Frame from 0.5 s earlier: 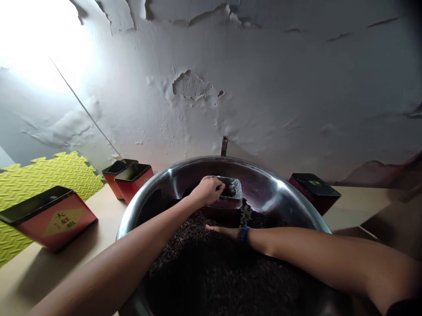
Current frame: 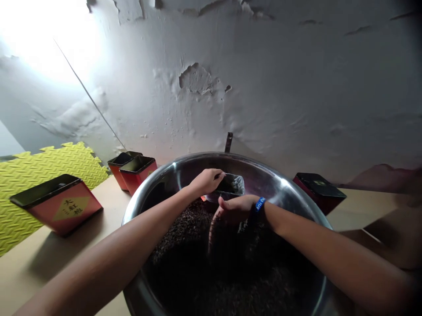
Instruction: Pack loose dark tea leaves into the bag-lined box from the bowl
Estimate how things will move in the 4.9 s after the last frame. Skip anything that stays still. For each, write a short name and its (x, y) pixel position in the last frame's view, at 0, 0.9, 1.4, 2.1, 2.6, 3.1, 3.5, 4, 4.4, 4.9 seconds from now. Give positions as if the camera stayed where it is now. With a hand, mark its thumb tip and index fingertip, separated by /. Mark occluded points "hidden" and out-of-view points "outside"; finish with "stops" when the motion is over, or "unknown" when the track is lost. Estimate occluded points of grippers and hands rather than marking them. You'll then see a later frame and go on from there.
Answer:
left hand: (225, 174)/(226, 178) (224, 178)/(227, 179) (223, 177)/(226, 178) (220, 171)/(225, 170) (201, 169)/(203, 169) (199, 214)/(198, 209) (200, 208)/(203, 207) (204, 172)/(208, 171) (217, 175)/(225, 174) (218, 177)/(226, 175)
right hand: (219, 197)/(215, 235) (227, 224)/(243, 230) unknown

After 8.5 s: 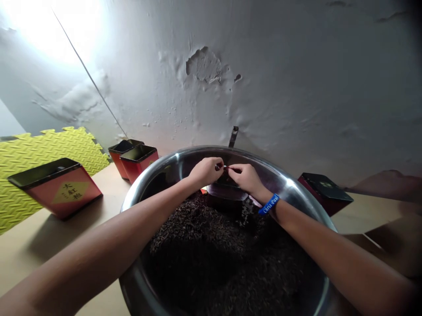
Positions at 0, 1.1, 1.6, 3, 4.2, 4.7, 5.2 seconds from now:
handful of dark tea leaves: hidden hidden hidden (189, 247) (224, 178) (236, 166) (237, 166)
left hand: (222, 169)/(224, 170) (223, 167)/(225, 167) (223, 170)/(224, 168) (214, 164)/(219, 165) (207, 163)/(210, 165) unknown
right hand: (229, 171)/(224, 172) (231, 169)/(225, 167) (231, 169)/(225, 167) (184, 269)/(180, 240) (212, 186)/(224, 183) (227, 164)/(232, 164) (229, 164)/(233, 163)

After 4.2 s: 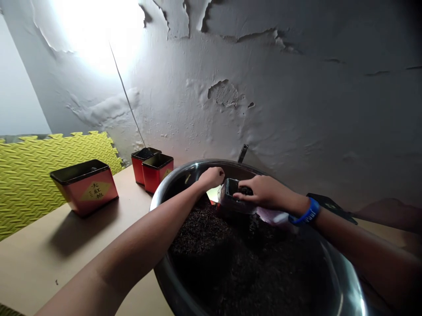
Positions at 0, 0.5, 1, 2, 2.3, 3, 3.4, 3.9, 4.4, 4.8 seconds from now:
handful of dark tea leaves: (245, 190) (251, 180) (251, 180) hidden hidden hidden hidden hidden hidden hidden
handful of dark tea leaves: hidden hidden hidden hidden (236, 221) (236, 175) (238, 179) (240, 182) hidden hidden
right hand: (236, 196)/(243, 195) (243, 178)/(246, 178) (246, 179)/(247, 177) (246, 183)/(243, 179) (250, 181)/(247, 181) (249, 184)/(249, 180) (248, 186)/(246, 184) stops

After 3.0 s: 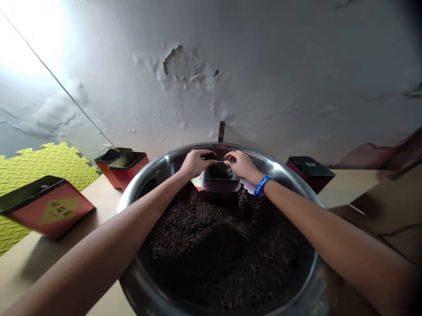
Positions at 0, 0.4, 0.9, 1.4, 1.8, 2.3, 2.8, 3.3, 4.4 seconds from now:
left hand: (216, 163)/(216, 156) (217, 166)/(218, 159) (220, 168)/(220, 163) (221, 167)/(223, 167) (222, 170)/(223, 172) (238, 189)/(239, 191) (224, 228)/(228, 226) (232, 211)/(238, 210) (201, 162)/(207, 162)
right hand: (226, 162)/(226, 159) (226, 166)/(224, 163) (224, 165)/(222, 166) (224, 165)/(222, 166) (224, 165)/(223, 166) (231, 159)/(226, 161) (230, 158)/(227, 159) (229, 157)/(227, 159) (212, 233)/(204, 230)

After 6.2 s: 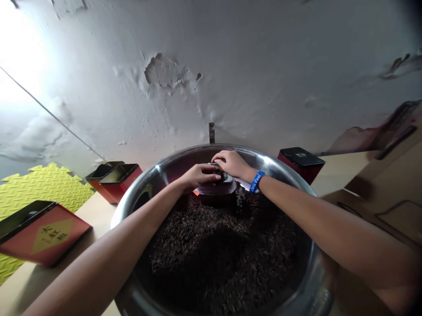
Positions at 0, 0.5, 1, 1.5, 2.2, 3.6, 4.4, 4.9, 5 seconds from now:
left hand: (221, 178)/(223, 171) (209, 157)/(211, 149) (196, 151)/(200, 148) (188, 191)/(184, 193) (194, 224)/(196, 218) (208, 157)/(209, 150) (189, 170)/(187, 170) unknown
right hand: (217, 160)/(212, 163) (219, 156)/(212, 152) (199, 175)/(197, 155) unknown

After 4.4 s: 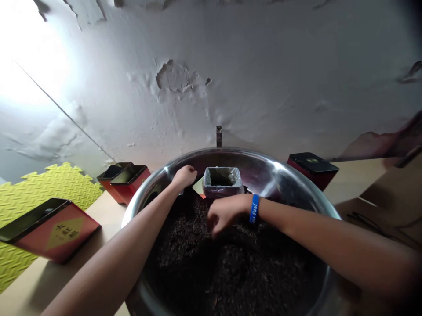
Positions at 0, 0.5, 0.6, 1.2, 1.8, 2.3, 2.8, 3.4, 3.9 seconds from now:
handful of dark tea leaves: hidden hidden hidden hidden (237, 218) (212, 163) (213, 163) hidden hidden
right hand: (215, 238)/(211, 234) (230, 241)/(222, 241) (224, 231)/(215, 231) (224, 165)/(218, 163) (226, 161)/(222, 163) (226, 160)/(222, 163) (224, 162)/(220, 164) (224, 164)/(219, 167) (223, 167)/(217, 168)

